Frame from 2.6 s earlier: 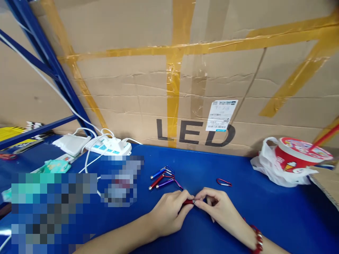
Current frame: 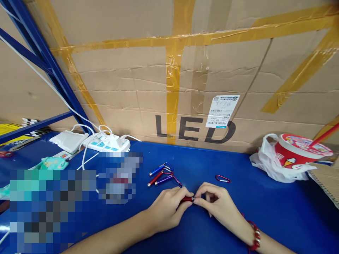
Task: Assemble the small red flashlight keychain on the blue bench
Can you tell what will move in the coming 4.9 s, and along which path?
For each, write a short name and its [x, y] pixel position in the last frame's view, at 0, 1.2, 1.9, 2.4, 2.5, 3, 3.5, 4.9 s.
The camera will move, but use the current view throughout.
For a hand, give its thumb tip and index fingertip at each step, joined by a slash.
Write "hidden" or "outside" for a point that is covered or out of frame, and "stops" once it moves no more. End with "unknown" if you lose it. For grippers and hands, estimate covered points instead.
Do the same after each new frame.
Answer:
left hand: [190, 201]/[194, 201] [190, 206]/[192, 206] [191, 197]/[195, 196] [189, 194]/[194, 199] [190, 194]/[195, 198] [189, 198]/[193, 203] [190, 202]/[193, 204] [191, 206]/[193, 202]
right hand: [192, 198]/[196, 202] [191, 203]/[195, 207] [191, 194]/[197, 206] [193, 195]/[192, 194] [193, 195]/[193, 194] [194, 197]/[195, 200] [192, 200]/[196, 206] [191, 199]/[197, 203]

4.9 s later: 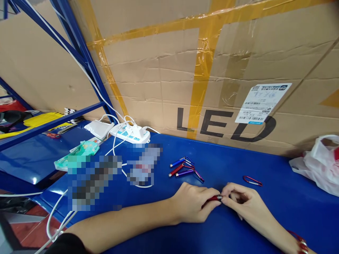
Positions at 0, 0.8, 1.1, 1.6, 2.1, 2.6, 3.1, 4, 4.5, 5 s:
small red flashlight body: [213, 198] [211, 190] [211, 191] [211, 192] [209, 194] stops
black flashlight end cap with ring: [220, 198] [219, 190] [220, 192] [221, 193] [221, 193] [221, 193] [219, 192] stops
left hand: [217, 202]/[218, 198] [217, 192]/[214, 195] [218, 192]/[217, 195] [218, 196]/[221, 195] [217, 196]/[219, 199] [218, 196]/[220, 199] [217, 195]/[216, 199] [216, 197]/[215, 201] [216, 202]/[215, 198] [216, 197]/[214, 201]
right hand: [217, 195]/[222, 200] [219, 191]/[216, 191] [220, 194]/[217, 192] [223, 196]/[218, 193] [222, 195]/[218, 192] [222, 196]/[219, 193] [220, 195]/[216, 193] [219, 198]/[216, 197] [217, 197]/[215, 198] [218, 197]/[216, 195]

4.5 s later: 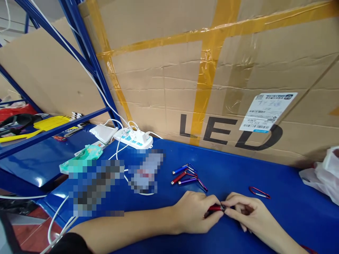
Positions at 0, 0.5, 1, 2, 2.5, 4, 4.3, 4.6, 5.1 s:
left hand: [221, 214]/[220, 209] [221, 209]/[219, 214] [223, 207]/[223, 212] [223, 208]/[222, 213] [223, 209]/[221, 214] [226, 208]/[223, 208] [225, 209]/[223, 208] [226, 213]/[223, 208] [224, 212]/[221, 210]
right hand: [221, 209]/[219, 209] [223, 210]/[220, 207] [227, 210]/[222, 205] [226, 209]/[222, 205] [225, 207]/[222, 206] [224, 206]/[225, 208] [224, 207]/[224, 209] [223, 207]/[225, 210] [223, 209]/[226, 212]

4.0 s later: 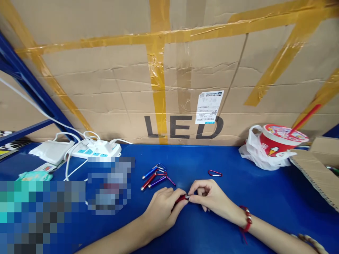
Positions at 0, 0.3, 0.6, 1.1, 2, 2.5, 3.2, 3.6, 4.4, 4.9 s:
black flashlight end cap with ring: [188, 197] [187, 198] [188, 198] [188, 199] [187, 199] [189, 198] [188, 199] [188, 204] [189, 200] [189, 200]
left hand: [186, 198]/[186, 199] [185, 199]/[186, 199] [187, 203]/[186, 199] [186, 203]/[185, 201] [186, 204]/[184, 200] [186, 204]/[184, 199] [187, 205]/[184, 197] [189, 210]/[184, 201] [187, 203]/[185, 199] [185, 202]/[186, 201]
right hand: [185, 197]/[188, 198] [185, 198]/[188, 199] [184, 198]/[188, 200] [185, 200]/[189, 201] [184, 202]/[189, 202] [186, 199]/[190, 200] [185, 201]/[188, 200] [185, 205]/[189, 205] [185, 203]/[192, 205] [184, 201]/[191, 203]

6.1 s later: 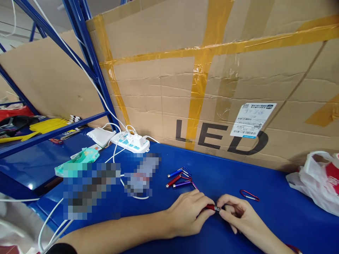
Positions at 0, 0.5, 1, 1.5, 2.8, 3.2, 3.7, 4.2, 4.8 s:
small red flashlight body: [210, 207] [212, 209] [209, 206] [213, 208] [207, 206] [208, 207] [211, 209] [210, 207] [217, 219]
black flashlight end cap with ring: [218, 209] [220, 211] [215, 207] [217, 208] [214, 206] [215, 209] [216, 210] [216, 208] outside
left hand: [213, 211]/[215, 209] [215, 213]/[215, 212] [215, 207]/[215, 209] [215, 209]/[219, 208] [211, 208]/[215, 207] [212, 211]/[217, 212] [211, 212]/[215, 210] [212, 211]/[216, 206] [222, 222]/[217, 222]
right hand: [215, 207]/[216, 209] [215, 210]/[220, 213] [215, 206]/[216, 211] [213, 209]/[219, 217] [214, 205]/[214, 207] [217, 210]/[214, 210] [214, 208]/[216, 210] [217, 209]/[218, 212] [216, 209]/[213, 219]

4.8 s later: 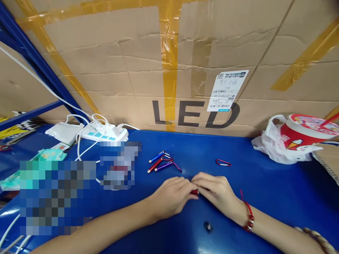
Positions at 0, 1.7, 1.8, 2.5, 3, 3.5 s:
small red flashlight body: [194, 192] [183, 176] [183, 177] [185, 179] [183, 181] [186, 185]
black flashlight end cap with ring: [208, 227] hidden hidden hidden [190, 181] [191, 185]
left hand: [198, 194]/[195, 194] [184, 177]/[188, 181] [185, 178]/[188, 181] [186, 179]/[187, 186] [189, 182]/[183, 189] [191, 186]/[189, 191]

